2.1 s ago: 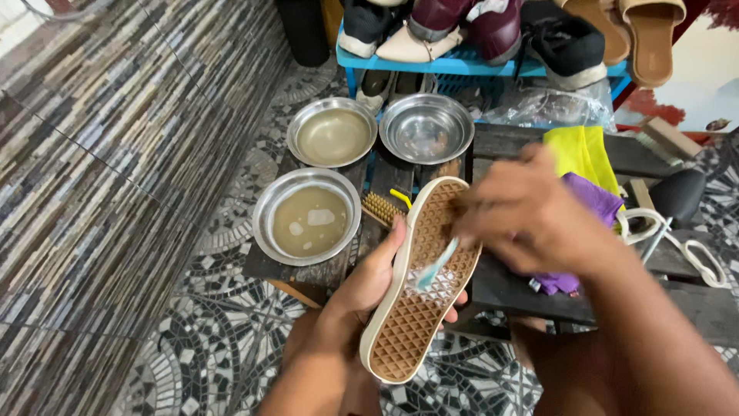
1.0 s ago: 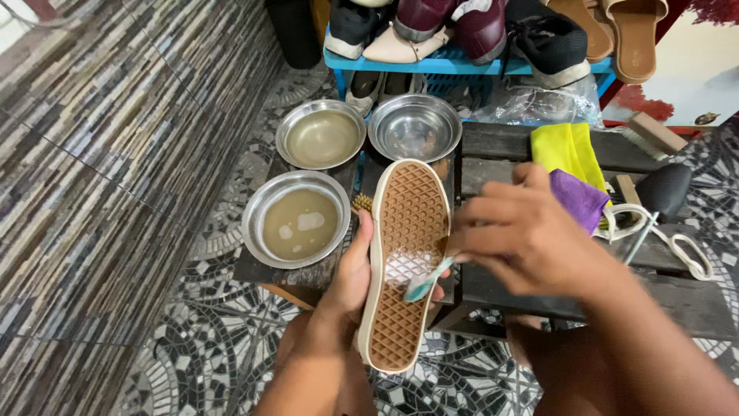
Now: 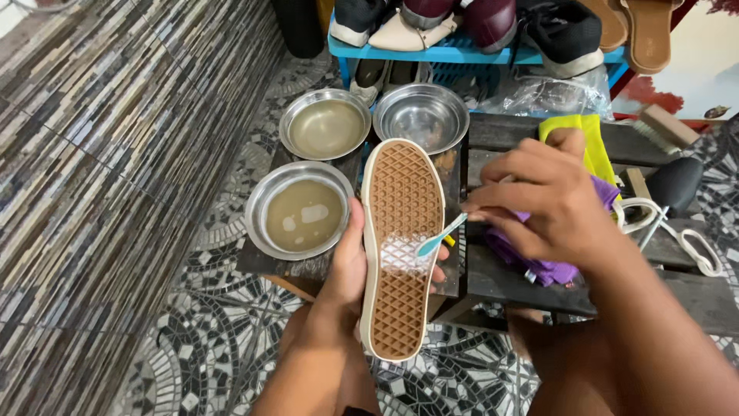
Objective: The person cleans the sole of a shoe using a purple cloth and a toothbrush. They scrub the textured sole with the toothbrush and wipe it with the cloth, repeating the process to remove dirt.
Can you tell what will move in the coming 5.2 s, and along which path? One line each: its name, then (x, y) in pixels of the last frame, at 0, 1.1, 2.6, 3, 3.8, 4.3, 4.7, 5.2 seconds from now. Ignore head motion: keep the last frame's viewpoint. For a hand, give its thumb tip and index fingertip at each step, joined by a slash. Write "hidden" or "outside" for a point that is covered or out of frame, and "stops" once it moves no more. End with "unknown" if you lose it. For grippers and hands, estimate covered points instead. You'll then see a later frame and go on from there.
sneaker with brown waffle sole: (401, 250) (407, 254) (400, 251) (402, 251) (414, 265) (420, 279) (419, 278) (416, 265)
teal and white toothbrush: (450, 229) (437, 253) (438, 251) (458, 231) (433, 255) (429, 257) (431, 257) (434, 235)
left hand: (349, 200)/(436, 224) (352, 212)/(440, 225) (344, 207)/(433, 224) (345, 208)/(434, 226) (369, 212)/(453, 235) (392, 215)/(465, 250) (391, 214)/(463, 259) (377, 208)/(454, 240)
right hand: (469, 213)/(469, 213) (462, 236)/(457, 244) (454, 239)/(453, 236) (479, 215)/(473, 214) (455, 240)/(450, 246) (452, 235)/(444, 243) (447, 245)/(445, 242) (453, 222)/(452, 219)

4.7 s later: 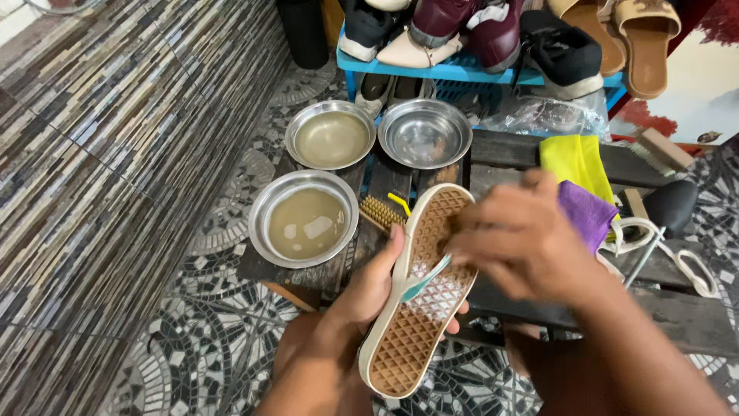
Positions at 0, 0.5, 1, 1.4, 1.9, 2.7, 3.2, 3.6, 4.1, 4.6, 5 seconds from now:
sneaker with brown waffle sole: (421, 290) (418, 277) (411, 266) (405, 259) (405, 261) (402, 260) (404, 261) (407, 263) (415, 287) (423, 307) (419, 304)
teal and white toothbrush: (435, 270) (439, 248) (448, 244) (454, 233) (456, 250) (460, 243) (454, 251) (448, 244) (444, 257) (458, 247) (450, 256)
left hand: (396, 226)/(465, 273) (382, 219)/(457, 254) (359, 214)/(446, 239) (349, 215)/(439, 231) (351, 217)/(433, 229) (351, 216)/(435, 232) (353, 216)/(438, 237) (356, 215)/(443, 239) (390, 223)/(462, 270) (411, 237)/(473, 281) (409, 237)/(463, 291)
right hand: (452, 259)/(450, 256) (458, 236)/(457, 233) (467, 233)/(463, 230) (478, 224)/(477, 223) (475, 240)/(478, 239) (483, 230)/(481, 232) (468, 243)/(470, 238) (468, 230)/(465, 228) (463, 242)/(457, 248) (480, 231)/(477, 228) (474, 235)/(464, 241)

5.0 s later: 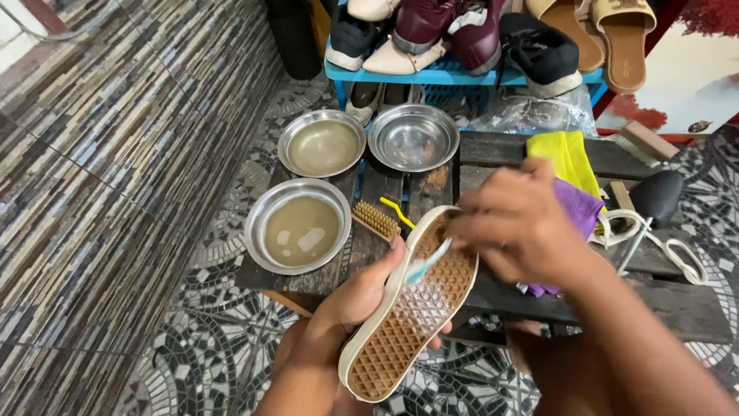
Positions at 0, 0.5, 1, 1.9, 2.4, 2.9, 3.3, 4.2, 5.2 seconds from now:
sneaker with brown waffle sole: (412, 304) (412, 295) (398, 271) (400, 265) (394, 263) (391, 265) (397, 263) (391, 261) (399, 271)
teal and white toothbrush: (436, 255) (439, 241) (416, 259) (433, 250) (453, 235) (440, 255) (447, 232) (434, 230) (459, 207)
left hand: (399, 239)/(455, 289) (390, 233)/(455, 271) (353, 222)/(431, 241) (345, 226)/(431, 236) (338, 226)/(423, 234) (337, 227)/(422, 237) (339, 229)/(428, 237) (330, 235)/(419, 227) (343, 226)/(434, 246)
right hand: (458, 233)/(449, 239) (454, 229)/(454, 226) (435, 243)/(429, 242) (446, 240)/(447, 234) (474, 223)/(473, 222) (460, 239)/(459, 239) (466, 221)/(466, 219) (454, 226)/(453, 222) (484, 202)/(483, 190)

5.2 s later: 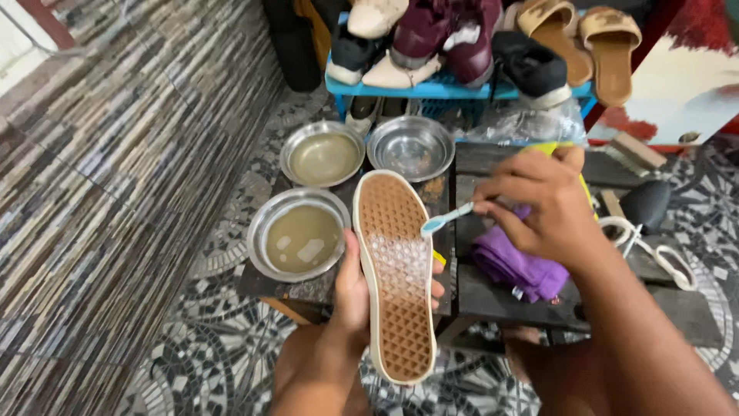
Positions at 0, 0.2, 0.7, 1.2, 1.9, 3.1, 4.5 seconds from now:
sneaker with brown waffle sole: (397, 276) (397, 275) (401, 281) (410, 284) stops
teal and white toothbrush: (455, 214) (436, 259) (422, 238) (438, 233) (442, 243) (463, 255) (439, 246)
left hand: (343, 233)/(431, 252) (345, 232)/(431, 254) (350, 233)/(433, 253) (363, 234)/(443, 252) (367, 232)/(446, 258) (364, 231)/(443, 255) (367, 232)/(441, 253)
right hand: (478, 209)/(477, 198) (452, 244)/(452, 246) (440, 228)/(441, 229) (457, 222)/(456, 218) (457, 234)/(458, 230) (480, 245)/(482, 241) (453, 240)/(458, 230)

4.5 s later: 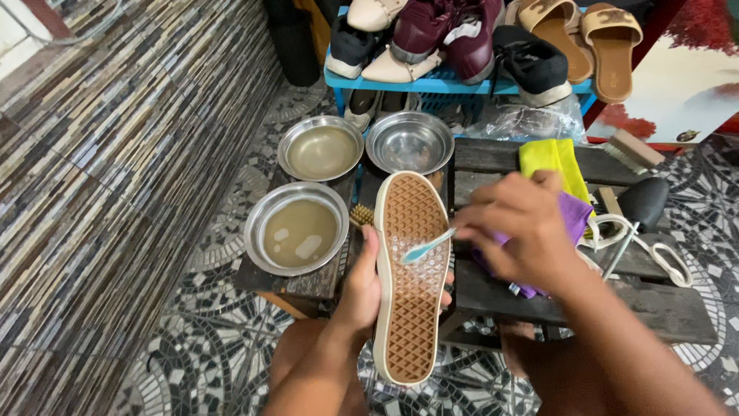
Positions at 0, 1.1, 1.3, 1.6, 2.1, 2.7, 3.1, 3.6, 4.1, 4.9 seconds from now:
sneaker with brown waffle sole: (411, 277) (423, 320) (425, 322) (421, 318) (417, 302) (410, 296) (411, 295) (411, 294) (404, 285) (403, 283)
teal and white toothbrush: (438, 240) (459, 249) (448, 277) (443, 275) (441, 252) (442, 259) (467, 249) (456, 269) (459, 259) (456, 235)
left hand: (364, 226)/(438, 248) (415, 251)/(468, 307) (416, 254)/(466, 312) (414, 252)/(467, 314) (393, 236)/(461, 278) (378, 234)/(451, 268) (377, 234)/(451, 267) (372, 236)/(448, 266) (363, 230)/(440, 260) (361, 229)/(440, 255)
right hand: (452, 235)/(456, 225) (475, 232)/(474, 233) (459, 262)/(457, 254) (454, 260)/(455, 257) (456, 241)/(455, 239) (458, 246)/(453, 242) (484, 239)/(484, 235) (469, 259)/(472, 256) (477, 243)/(479, 247) (475, 224)/(472, 222)

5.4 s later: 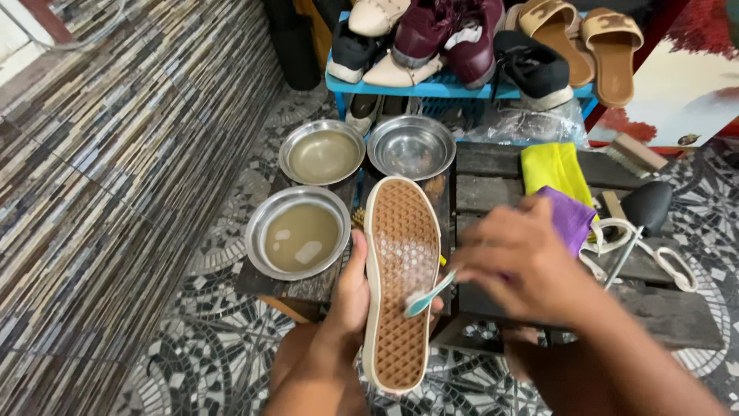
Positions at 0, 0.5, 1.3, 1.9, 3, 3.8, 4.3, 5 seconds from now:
sneaker with brown waffle sole: (401, 284) (401, 280) (417, 314) (398, 285) (400, 287) (401, 288) (375, 265) (380, 263)
teal and white toothbrush: (439, 288) (452, 266) (437, 258) (435, 263) (415, 264) (425, 268) (457, 194) (453, 217)
left hand: (355, 233)/(438, 258) (355, 228)/(436, 255) (397, 249)/(463, 293) (351, 234)/(430, 254) (355, 235)/(433, 254) (360, 236)/(436, 261) (333, 224)/(399, 230) (345, 231)/(398, 226)
right hand: (455, 274)/(452, 272) (501, 235)/(480, 262) (460, 243)/(461, 235) (462, 247)/(463, 251) (440, 250)/(436, 245) (444, 251)/(438, 250) (464, 206)/(465, 196) (532, 192)/(541, 188)

